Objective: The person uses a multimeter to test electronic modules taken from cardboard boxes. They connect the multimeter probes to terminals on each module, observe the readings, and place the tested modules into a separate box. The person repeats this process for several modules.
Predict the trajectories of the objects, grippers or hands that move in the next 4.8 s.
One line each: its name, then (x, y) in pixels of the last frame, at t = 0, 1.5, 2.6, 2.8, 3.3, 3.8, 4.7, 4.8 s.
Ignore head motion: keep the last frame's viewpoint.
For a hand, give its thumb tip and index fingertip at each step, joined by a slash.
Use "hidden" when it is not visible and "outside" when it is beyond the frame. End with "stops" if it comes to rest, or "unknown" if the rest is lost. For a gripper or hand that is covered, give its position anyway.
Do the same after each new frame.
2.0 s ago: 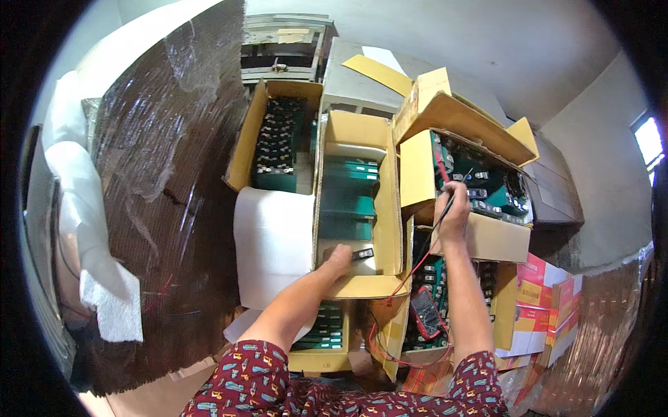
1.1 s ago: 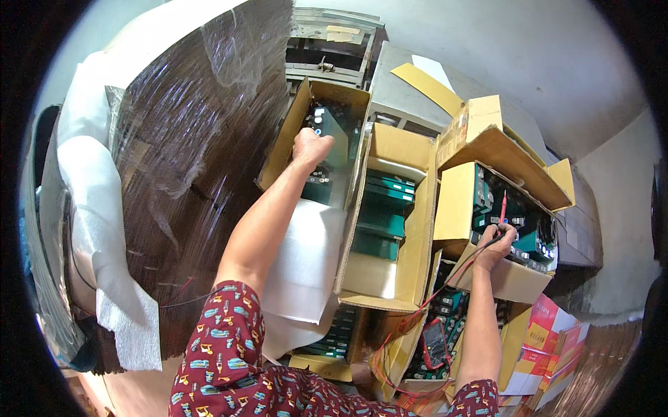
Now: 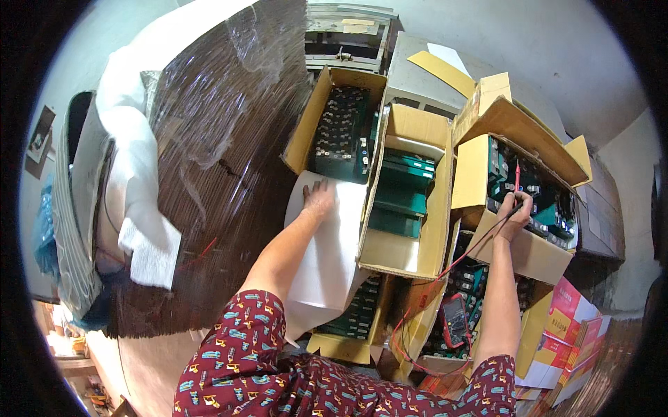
red and grey multimeter: (454, 320) (453, 310) (335, 184) (343, 174) (337, 181) stops
red test probe: (517, 179) (287, 223) (276, 183) (291, 180) (317, 162) (320, 167) stops
black test probe: (517, 203) hidden (349, 185) (354, 174) (355, 182) (366, 171) stops
left hand: (337, 199)/(333, 183) (296, 227)/(298, 226) (277, 187)/(287, 187) (298, 177)/(304, 178) (315, 155)/(319, 153) (322, 165)/(322, 164) (325, 170)/(325, 167) (325, 170)/(325, 166)
right hand: (512, 192)/(515, 194) (442, 322)/(463, 310) (324, 190)/(352, 182) (332, 181)/(359, 173) (333, 197)/(352, 182) (357, 158)/(356, 158) (352, 164)/(355, 163) (353, 165)/(356, 163)

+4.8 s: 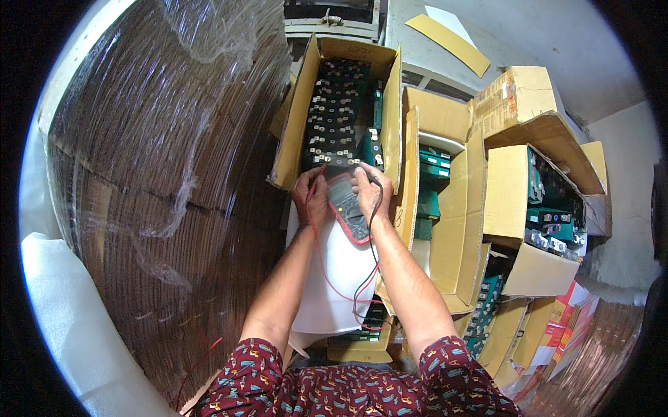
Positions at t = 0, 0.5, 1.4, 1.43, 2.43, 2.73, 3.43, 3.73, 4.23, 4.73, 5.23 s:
red test probe: (318, 174) (319, 176) (320, 174) (320, 174) (319, 177) (319, 178) (311, 153) (306, 161) stops
black test probe: (368, 177) (370, 175) (370, 175) (370, 174) (370, 175) (369, 173) (371, 176) (371, 172) (366, 165) stops
left hand: (322, 178)/(320, 171) (323, 177)/(322, 170) (324, 175)/(322, 168) (324, 175)/(321, 168) (324, 175)/(322, 168) (325, 175)/(323, 167) (318, 152)/(313, 147) (311, 159)/(310, 156) stops
right hand: (358, 170)/(360, 165) (359, 170)/(360, 164) (359, 169)/(359, 164) (359, 168)/(359, 164) (359, 170)/(358, 166) (359, 169)/(358, 165) (360, 170)/(360, 164) (361, 166)/(362, 158) (356, 161)/(357, 155) (352, 160)/(354, 154) (352, 158)/(351, 154)

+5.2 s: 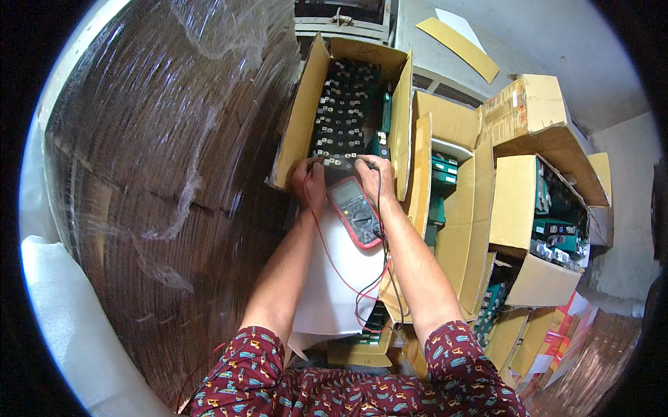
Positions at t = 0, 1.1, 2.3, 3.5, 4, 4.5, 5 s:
red test probe: (312, 168) (317, 157) (306, 174) (315, 171) (311, 163) (323, 156) (324, 156)
black test probe: (371, 166) (368, 164) (340, 150) (477, 258) (450, 268) (387, 148) (371, 166)
green battery module: (338, 160) (338, 160) (330, 166) (452, 254) (423, 278) hidden hidden
left hand: (317, 164)/(318, 158) (321, 159)/(321, 152) (304, 169)/(312, 165) (318, 170)/(326, 164) (314, 163)/(319, 156) (325, 159)/(326, 150) (325, 160)/(324, 153)
right hand: (359, 161)/(358, 157) (358, 162)/(358, 159) (335, 166)/(333, 163) (465, 267)/(480, 260) (445, 265)/(452, 268) (383, 135)/(367, 135) (361, 160)/(365, 154)

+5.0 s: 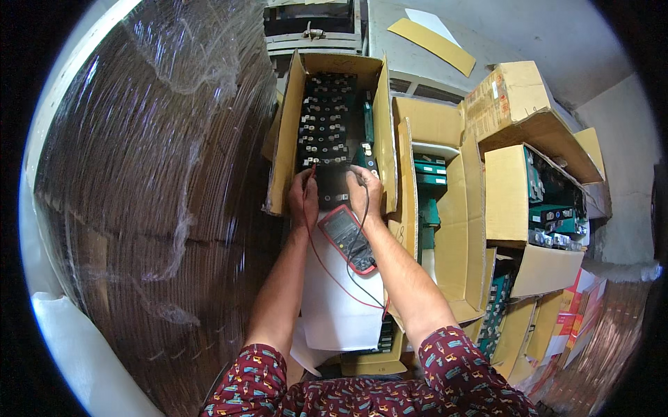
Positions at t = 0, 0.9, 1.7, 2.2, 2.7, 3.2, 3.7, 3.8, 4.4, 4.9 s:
red test probe: (311, 174) (311, 174) (311, 176) (303, 176) (292, 190) (289, 189) (291, 186) (295, 182) (299, 181) (305, 174)
black test probe: (359, 178) (358, 177) (355, 177) (311, 179) (295, 192) (291, 191) (294, 191) (297, 189) (302, 191) (314, 176)
green battery module: (328, 165) (328, 165) (328, 165) (328, 165) (316, 159) (366, 131) (449, 260) (436, 264) (421, 278) hidden
left hand: (313, 178)/(311, 171) (312, 179)/(312, 172) (311, 176)/(312, 167) (302, 180)/(308, 173) (298, 189)/(296, 180) (296, 187)/(293, 178) (300, 188)/(298, 179) (305, 187)/(303, 179) (307, 189)/(307, 181) (315, 182)/(310, 178)
right hand: (348, 174)/(351, 167) (348, 174)/(349, 168) (346, 174)/(348, 166) (321, 188)/(311, 184) (319, 180)/(316, 179) (365, 136)/(383, 132) (472, 269)/(475, 248) (446, 269)/(449, 251) (409, 228)/(405, 221) (332, 193)/(329, 179)

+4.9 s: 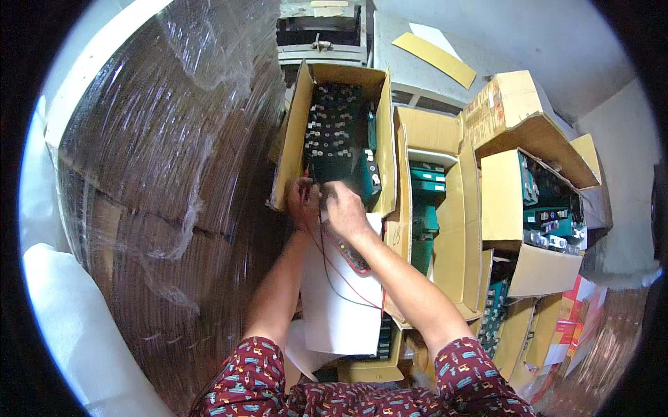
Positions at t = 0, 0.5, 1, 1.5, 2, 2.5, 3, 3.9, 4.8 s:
red test probe: (306, 179) (307, 185) (306, 173) (313, 166) stops
black test probe: (314, 181) (313, 182) (341, 166) (360, 169) (353, 171) stops
left hand: (315, 187)/(310, 183) (317, 186)/(311, 176) (309, 177)/(308, 170) (315, 174)/(313, 164) stops
right hand: (331, 196)/(328, 183) (315, 187)/(314, 177) (341, 167)/(336, 160) (354, 166)/(355, 158) (344, 168)/(345, 160) stops

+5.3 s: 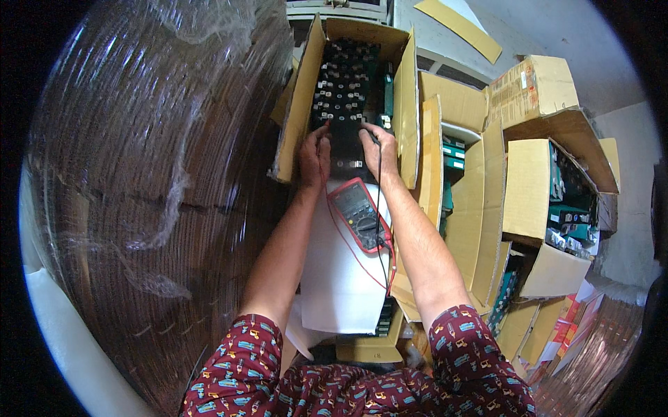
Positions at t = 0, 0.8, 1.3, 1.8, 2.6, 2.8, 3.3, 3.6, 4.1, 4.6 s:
red test probe: (325, 128) (314, 127) (315, 125) (306, 136) (431, 322) (453, 328) (366, 331) (306, 320) (295, 300) (288, 286)
black test probe: (372, 136) (361, 120) (368, 115) (513, 135) (576, 377) (559, 375) (528, 383) (499, 372) (467, 369) (477, 374)
green battery module: (343, 123) (340, 140) (344, 139) (445, 123) (547, 375) (531, 374) (482, 403) (438, 397) (402, 387) (419, 388)
black wire with clip: hidden hidden hidden hidden hidden hidden hidden hidden (247, 263) (271, 299)
left hand: (326, 140)/(326, 130) (320, 142)/(319, 128) (326, 146)/(318, 126) (311, 147)/(310, 134) (408, 352)/(421, 324) (430, 355)/(443, 336) (357, 360)/(364, 336) (307, 343)/(310, 324) (329, 279)/(319, 268) (303, 307)/(297, 285)
right hand: (362, 132)/(363, 125) (355, 141)/(350, 128) (353, 144)/(358, 130) (470, 126)/(490, 126) (549, 381)/(557, 377) (534, 381)/(543, 377) (484, 410)/(506, 399) (452, 401)/(476, 386) (426, 391)/(447, 380) (433, 396)/(454, 383)

